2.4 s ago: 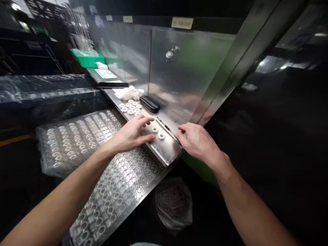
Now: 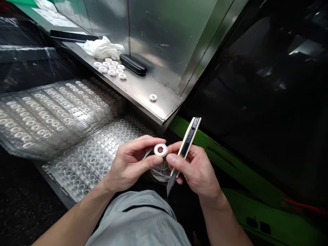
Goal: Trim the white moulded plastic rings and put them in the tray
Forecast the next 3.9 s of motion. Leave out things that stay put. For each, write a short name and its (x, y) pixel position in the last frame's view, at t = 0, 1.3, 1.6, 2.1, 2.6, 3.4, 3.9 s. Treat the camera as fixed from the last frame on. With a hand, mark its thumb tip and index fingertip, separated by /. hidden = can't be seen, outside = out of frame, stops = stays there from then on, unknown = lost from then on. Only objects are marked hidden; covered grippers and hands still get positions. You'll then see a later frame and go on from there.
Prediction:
cream and black utility knife: (184, 154) (185, 154) (193, 155) (208, 133) (196, 152) (225, 143) (226, 151)
white plastic ring: (160, 150) (132, 76) (129, 73) stops
white plastic ring: (153, 97) (153, 97) (153, 97) (186, 129) (180, 138) (158, 144) (157, 149)
left hand: (162, 159)/(165, 143) (136, 77)/(133, 75) (154, 98)/(149, 88) (187, 141)/(193, 116) (182, 151)/(179, 132) (164, 156)/(164, 137) (159, 160)/(161, 141)
right hand: (166, 156)/(163, 154) (173, 152)/(170, 157) (182, 153)/(177, 157) (193, 130)/(184, 133) (185, 142)/(180, 147) (197, 146)/(199, 142) (174, 149)/(179, 146)

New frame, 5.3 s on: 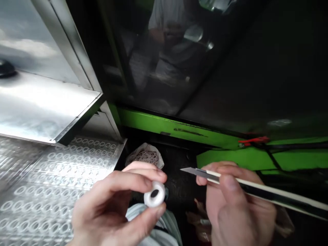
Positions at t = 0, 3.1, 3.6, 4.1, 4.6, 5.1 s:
cream and black utility knife: (254, 189) (74, 98) stops
left hand: (158, 201)/(149, 188) outside outside outside outside outside

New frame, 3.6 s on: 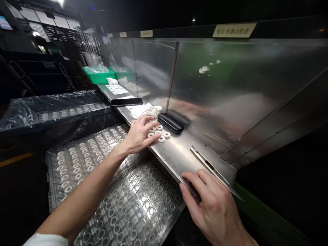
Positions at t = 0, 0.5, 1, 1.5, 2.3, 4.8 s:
left hand: (160, 135)/(160, 125) (160, 127)/(161, 123) (157, 126)/(156, 127) (157, 129)/(156, 129) (158, 125)/(158, 125) unknown
right hand: (186, 183)/(182, 179) (187, 184)/(182, 180) (159, 138)/(159, 131) (161, 135)/(163, 134) (163, 132)/(163, 136) unknown

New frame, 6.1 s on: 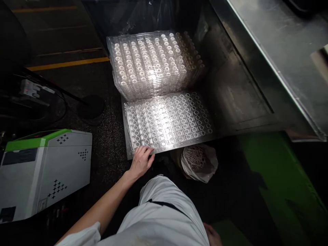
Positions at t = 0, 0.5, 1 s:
left hand: (153, 153)/(154, 149) (159, 143)/(160, 142) (158, 141)/(159, 142)
right hand: (204, 226)/(202, 224) (200, 207)/(199, 204) (199, 210)/(196, 208)

